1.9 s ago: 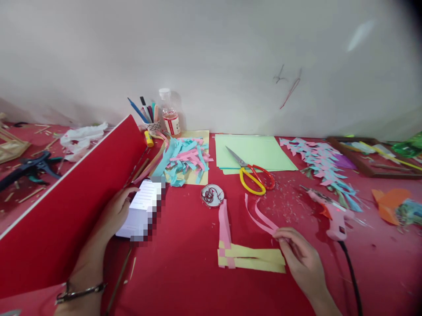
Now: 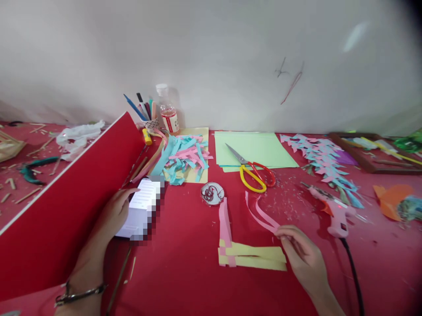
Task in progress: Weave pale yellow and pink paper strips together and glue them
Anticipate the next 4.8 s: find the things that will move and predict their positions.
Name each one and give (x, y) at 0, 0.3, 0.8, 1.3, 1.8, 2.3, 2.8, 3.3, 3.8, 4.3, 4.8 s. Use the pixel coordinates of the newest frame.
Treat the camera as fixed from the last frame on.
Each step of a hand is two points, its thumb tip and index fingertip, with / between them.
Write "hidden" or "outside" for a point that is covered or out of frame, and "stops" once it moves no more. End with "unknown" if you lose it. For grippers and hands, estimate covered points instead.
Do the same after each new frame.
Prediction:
long folded pink paper strip: (264, 218) (264, 217) (264, 218) (264, 218) (264, 218) (263, 218) (264, 218) (264, 218) (265, 219) (267, 222) (276, 216)
left hand: (127, 199)/(138, 190) (127, 201)/(137, 193) (126, 200)/(137, 190) (125, 201)/(138, 189) (124, 198)/(138, 188) (122, 198)/(137, 190) (123, 198)/(138, 193) (124, 199)/(139, 199) (133, 203)/(146, 207) (212, 244)/(221, 231) (222, 266)/(226, 245)
right hand: (281, 237)/(277, 238) (282, 237)/(277, 238) (281, 237)/(277, 238) (282, 237)/(278, 239) (282, 237)/(276, 238) (282, 237)/(277, 238) (282, 237)/(277, 238) (282, 237)/(277, 238) (282, 237)/(278, 238) (281, 237)/(279, 224) (285, 237)/(273, 226)

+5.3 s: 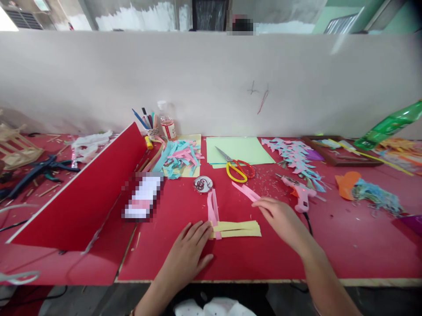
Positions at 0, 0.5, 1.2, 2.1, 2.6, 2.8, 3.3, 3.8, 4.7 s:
long folded pink paper strip: (247, 191) (236, 162) (236, 169) stops
small round white dish with dark red pattern: (204, 184) (204, 184) (204, 184) (204, 184) (204, 184) (204, 184) (202, 183) (197, 175) (192, 173)
left hand: (211, 253)/(214, 231) (216, 265)/(213, 234) (219, 272)/(217, 236) (221, 275)/(221, 239) (221, 275)/(222, 239) (219, 273)/(221, 240) (216, 267)/(220, 239) (215, 265)/(220, 241) (209, 235)/(212, 223)
right hand: (263, 206)/(251, 206) (244, 174)/(235, 173) (213, 225)/(203, 221) (219, 220)/(219, 216) (213, 208)/(214, 208) (210, 206)/(209, 204) (210, 189)/(207, 186) (204, 182)/(203, 183) (224, 239)/(219, 217)

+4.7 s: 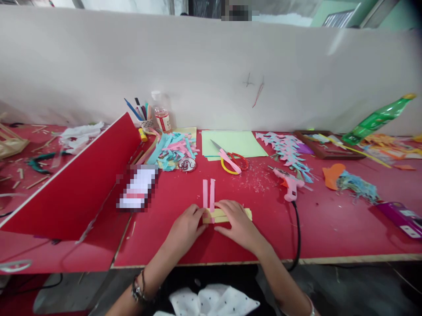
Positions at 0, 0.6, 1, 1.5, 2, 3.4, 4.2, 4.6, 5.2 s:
left hand: (203, 223)/(206, 213) (204, 218)/(206, 205) (203, 217)/(206, 206) (207, 221)/(207, 215) (207, 213)/(206, 215) (209, 214)/(210, 214) (211, 215)/(209, 213) (213, 222)/(214, 216) (209, 214)/(212, 215)
right hand: (217, 226)/(213, 207) (212, 217)/(207, 207) (211, 219)/(207, 210) (221, 218)/(219, 210) (226, 209)/(224, 208) (221, 223)/(218, 214) (217, 215)/(210, 213) (215, 214)/(210, 212) (231, 212)/(225, 209)

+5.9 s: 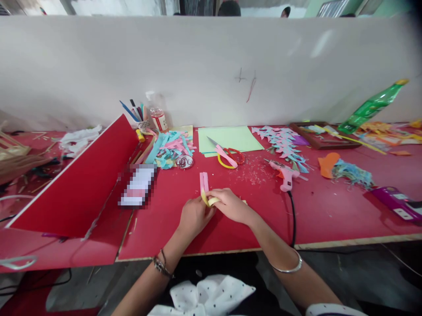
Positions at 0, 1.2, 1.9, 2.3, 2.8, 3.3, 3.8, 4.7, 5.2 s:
woven yellow and pink paper strips: (210, 199) (207, 200) (209, 201) (210, 201) (216, 205) (216, 206) (213, 200) stops
left hand: (212, 206)/(209, 207) (206, 201)/(209, 204) (207, 202)/(210, 206) (209, 202)/(212, 205) (207, 218)/(211, 210) (217, 220)/(210, 210) (209, 209)/(209, 209) stops
right hand: (214, 201)/(202, 200) (209, 197)/(203, 188) (186, 161)/(176, 156) (224, 207)/(220, 199) (226, 209)/(223, 202) (223, 211)/(218, 209) (221, 210)/(215, 205) (224, 206)/(219, 201) (228, 204)/(221, 201)

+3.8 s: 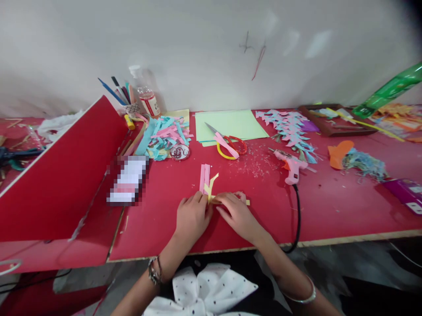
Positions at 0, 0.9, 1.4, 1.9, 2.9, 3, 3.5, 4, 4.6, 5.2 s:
left hand: (207, 204)/(206, 204) (206, 204)/(207, 207) (206, 204)/(208, 203) (206, 203)/(208, 203) (208, 204)/(208, 204) (208, 203)/(208, 203) (207, 205)/(208, 205) (208, 196)/(206, 200) (204, 191)/(199, 202) (204, 191)/(200, 203)
right hand: (219, 206)/(212, 201) (222, 201)/(217, 196) (227, 199)/(220, 195) (226, 194)/(217, 191) (228, 212)/(226, 207) (229, 211)/(227, 209) (224, 194)/(210, 192) (213, 194)/(204, 190) (230, 151)/(229, 152) (231, 156)/(230, 157)

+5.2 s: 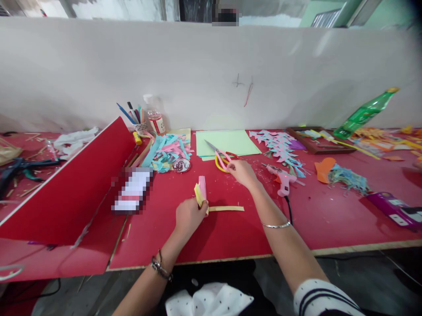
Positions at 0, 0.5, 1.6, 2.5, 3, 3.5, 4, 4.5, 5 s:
long folded pink paper strip: (224, 159) (207, 193) (209, 207) (215, 223) (214, 242) (216, 240) (216, 240) (219, 235) (217, 228)
left hand: (203, 201)/(200, 214) (204, 202)/(200, 214) (203, 205)/(199, 213) (202, 199)/(200, 210) (216, 215)/(209, 207) (213, 217)/(210, 210) (212, 215)/(209, 209) (214, 216)/(209, 210) (204, 210)/(207, 208)
right hand: (228, 169)/(228, 170) (223, 208)/(220, 207) (216, 231)/(210, 234) (215, 241)/(209, 240) (216, 248)/(209, 236) (248, 191)/(244, 184) (209, 192)/(202, 180) (203, 182)/(197, 176) (205, 184)/(199, 174)

